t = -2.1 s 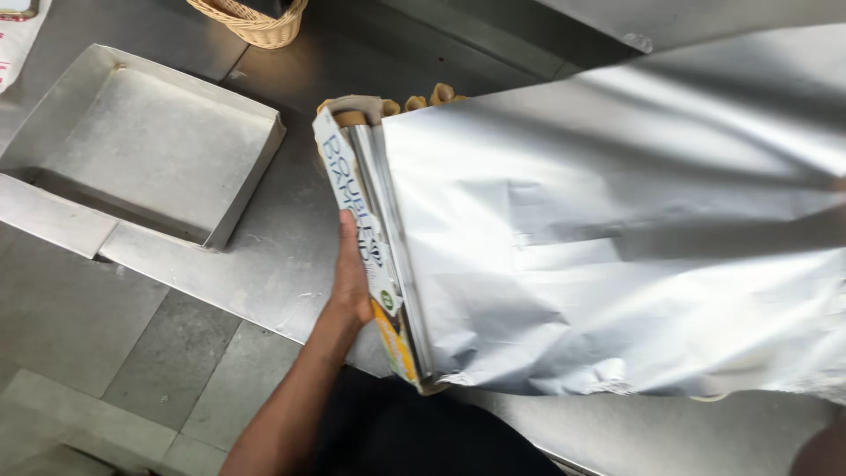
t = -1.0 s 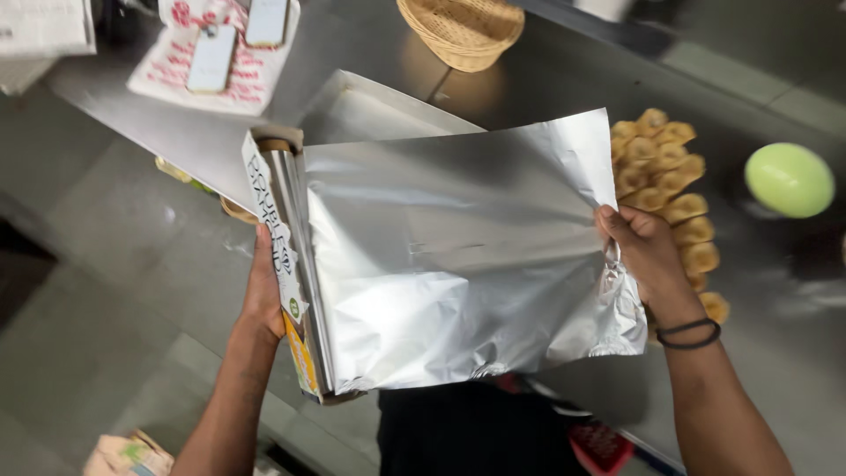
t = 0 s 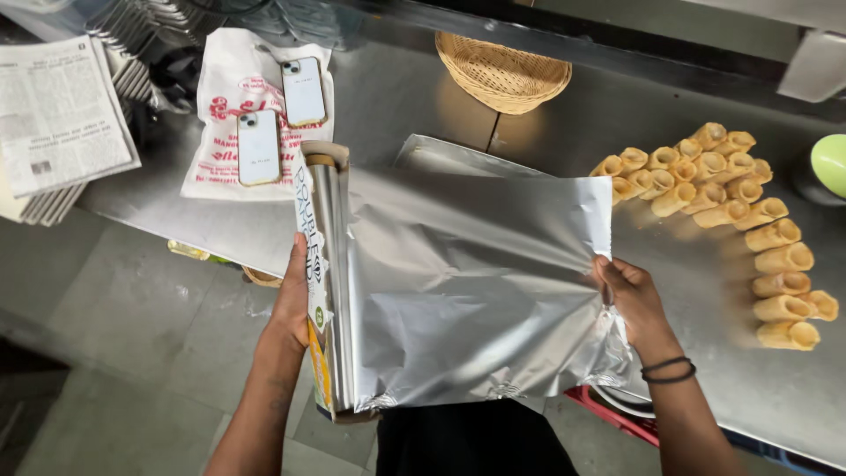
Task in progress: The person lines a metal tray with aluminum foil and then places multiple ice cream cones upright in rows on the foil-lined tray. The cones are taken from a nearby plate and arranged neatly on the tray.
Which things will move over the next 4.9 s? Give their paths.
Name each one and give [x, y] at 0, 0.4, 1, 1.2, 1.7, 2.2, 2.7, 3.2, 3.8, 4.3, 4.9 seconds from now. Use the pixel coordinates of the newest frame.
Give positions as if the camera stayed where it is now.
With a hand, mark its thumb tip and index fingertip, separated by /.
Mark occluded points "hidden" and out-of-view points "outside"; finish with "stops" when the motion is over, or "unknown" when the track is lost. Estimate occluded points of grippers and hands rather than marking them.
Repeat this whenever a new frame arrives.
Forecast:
aluminum foil box with roll: [328, 280] [313, 232] [265, 185] [287, 185] [358, 140] [379, 137] [367, 121] stops
aluminum foil sheet: [482, 284] [476, 283] [512, 274] [504, 277] [493, 273] [487, 277] [484, 272] [477, 266] [492, 252] [489, 255] [482, 250]
left hand: [301, 235]/[343, 245] [288, 187]/[336, 198] [232, 146]/[297, 156] [248, 140]/[317, 160] [348, 103]/[363, 119] [373, 89]/[372, 110] [393, 195]/[384, 168] [387, 212]/[382, 215] [392, 207]/[388, 213] [386, 212]/[381, 202] [382, 210]/[375, 200]
right hand: [602, 260]/[592, 274] [597, 290]/[583, 292] [621, 312]/[605, 315] [615, 307]/[599, 314] [604, 308]/[589, 321] [603, 309]/[587, 325] [606, 296]/[592, 310] [605, 291]/[591, 310] [621, 274]/[608, 296] [616, 274]/[620, 269] [603, 272]/[609, 267]

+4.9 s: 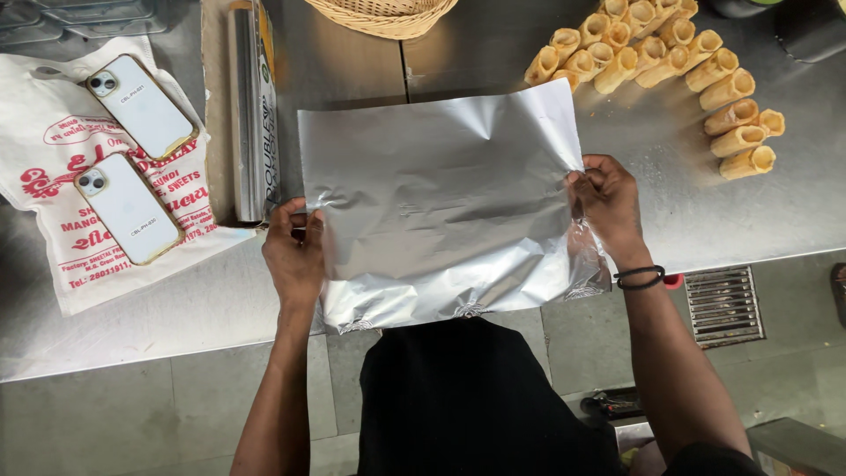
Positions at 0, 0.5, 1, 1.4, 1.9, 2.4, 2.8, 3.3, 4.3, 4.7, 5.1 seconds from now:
aluminum foil sheet: [447, 205] [447, 202] [447, 200] [450, 202] [447, 205] [448, 206] [445, 206] [448, 206] [450, 207] [430, 205] [426, 193]
rectangular metal tray: [433, 108] [433, 108] [433, 108] [433, 108] [433, 108] [433, 108] [433, 108] [433, 108] [447, 210] [429, 208] [428, 193]
left hand: [322, 212]/[306, 203] [431, 208]/[393, 154] [436, 197]/[395, 150] [432, 197]/[391, 152] [430, 195]/[391, 151] [426, 190]/[394, 149] [405, 170]/[380, 133] [403, 167]/[374, 135] [320, 253]/[307, 228] [320, 320]/[322, 298] [324, 304]/[321, 274]
right hand: [571, 173]/[573, 165] [487, 191]/[521, 125] [462, 188]/[488, 131] [458, 193]/[484, 136] [455, 191]/[484, 138] [459, 187]/[482, 138] [481, 158]/[490, 121] [505, 145]/[502, 110] [538, 117]/[537, 97] [563, 164]/[559, 163] [543, 242]/[543, 243]

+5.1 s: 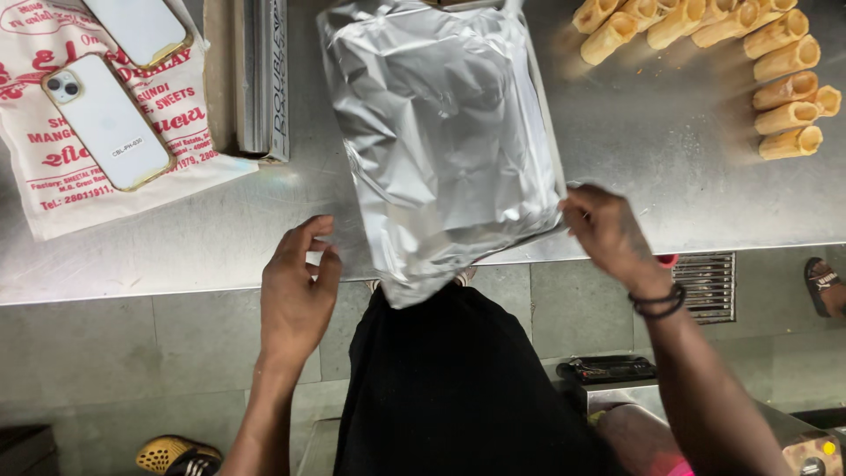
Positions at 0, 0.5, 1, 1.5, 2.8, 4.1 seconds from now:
aluminum foil sheet: [443, 143] [449, 125] [465, 144] [468, 155] [466, 171] [464, 169]
rectangular metal tray: [447, 143] [449, 130] [467, 153] [474, 173] stops
left hand: [330, 252]/[328, 219] [448, 251]/[442, 222] [416, 274]/[430, 251] [474, 171]/[458, 107] [457, 155]/[429, 102] [453, 159]/[430, 109]
right hand: [562, 208]/[561, 209] [511, 256]/[511, 243] [521, 256]/[510, 240] [482, 168]/[535, 106] [474, 156]/[515, 106] [544, 106]/[548, 75]

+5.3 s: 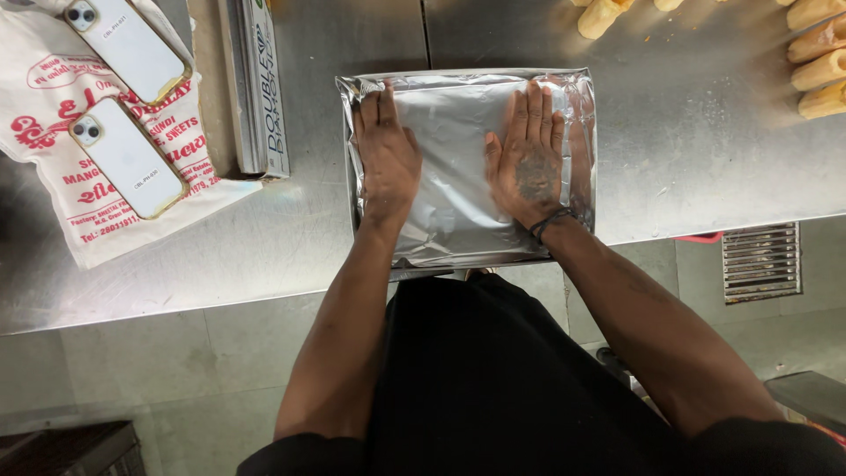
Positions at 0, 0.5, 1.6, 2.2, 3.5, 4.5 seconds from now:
left hand: [402, 130]/[382, 84] [402, 149]/[394, 108] [409, 107]/[377, 75] [390, 232]/[385, 174] [354, 67]/[354, 56] [365, 77]/[367, 66]
right hand: [490, 136]/[525, 90] [491, 137]/[525, 90] [490, 137]/[526, 91] [482, 147]/[517, 95] [392, 166]/[393, 108] [554, 110]/[579, 59]

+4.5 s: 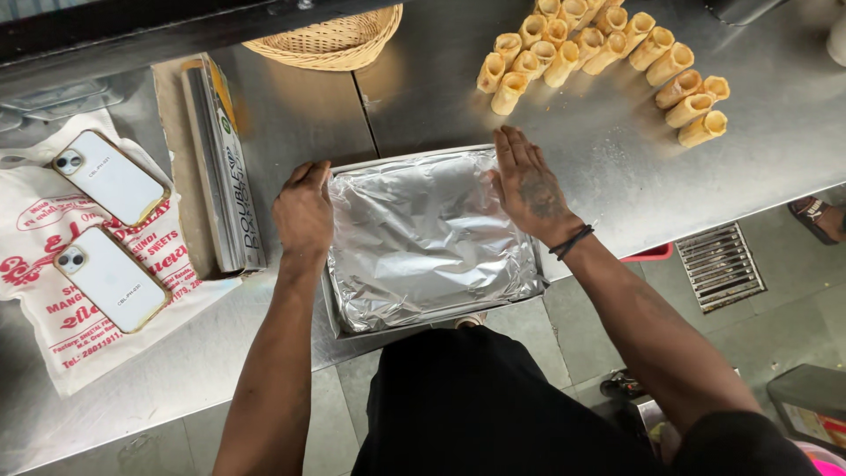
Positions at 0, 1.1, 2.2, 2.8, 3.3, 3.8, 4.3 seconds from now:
aluminum foil sheet: [430, 238] [433, 246] [455, 235] [460, 232] [465, 225] [459, 216] [455, 212]
rectangular metal tray: [430, 241] [432, 250] [454, 238] [457, 236] [461, 228] [456, 219] [452, 213]
left hand: [326, 172]/[326, 163] [368, 190]/[363, 176] [367, 261]/[361, 231] [374, 268]/[367, 239] [380, 269]/[375, 239] [387, 267]/[373, 238] [385, 261]/[373, 230]
right hand: [491, 172]/[501, 131] [398, 183]/[409, 164] [430, 193]/[418, 159] [398, 164]/[391, 146] [388, 182]/[392, 145] [384, 171]/[380, 139] [378, 188]/[388, 142]

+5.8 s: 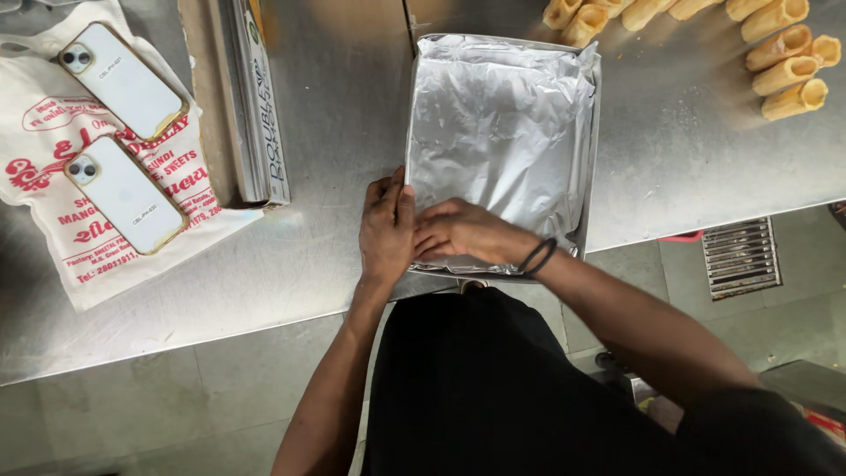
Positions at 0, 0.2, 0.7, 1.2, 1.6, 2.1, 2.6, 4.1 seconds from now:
aluminum foil sheet: [500, 148] [500, 148] [497, 151] [493, 152] [487, 150] [480, 152] stops
left hand: [406, 189]/[403, 168] [407, 188]/[404, 168] [404, 189]/[403, 170] [448, 233]/[457, 208] [522, 225]/[549, 196] [525, 254]/[554, 222] stops
right hand: [425, 224]/[410, 227] [426, 239]/[413, 242] [431, 285]/[423, 272] [555, 251]/[527, 236] [556, 266]/[521, 250] [534, 270]/[517, 256] [528, 298]/[524, 269] [549, 292]/[547, 262]

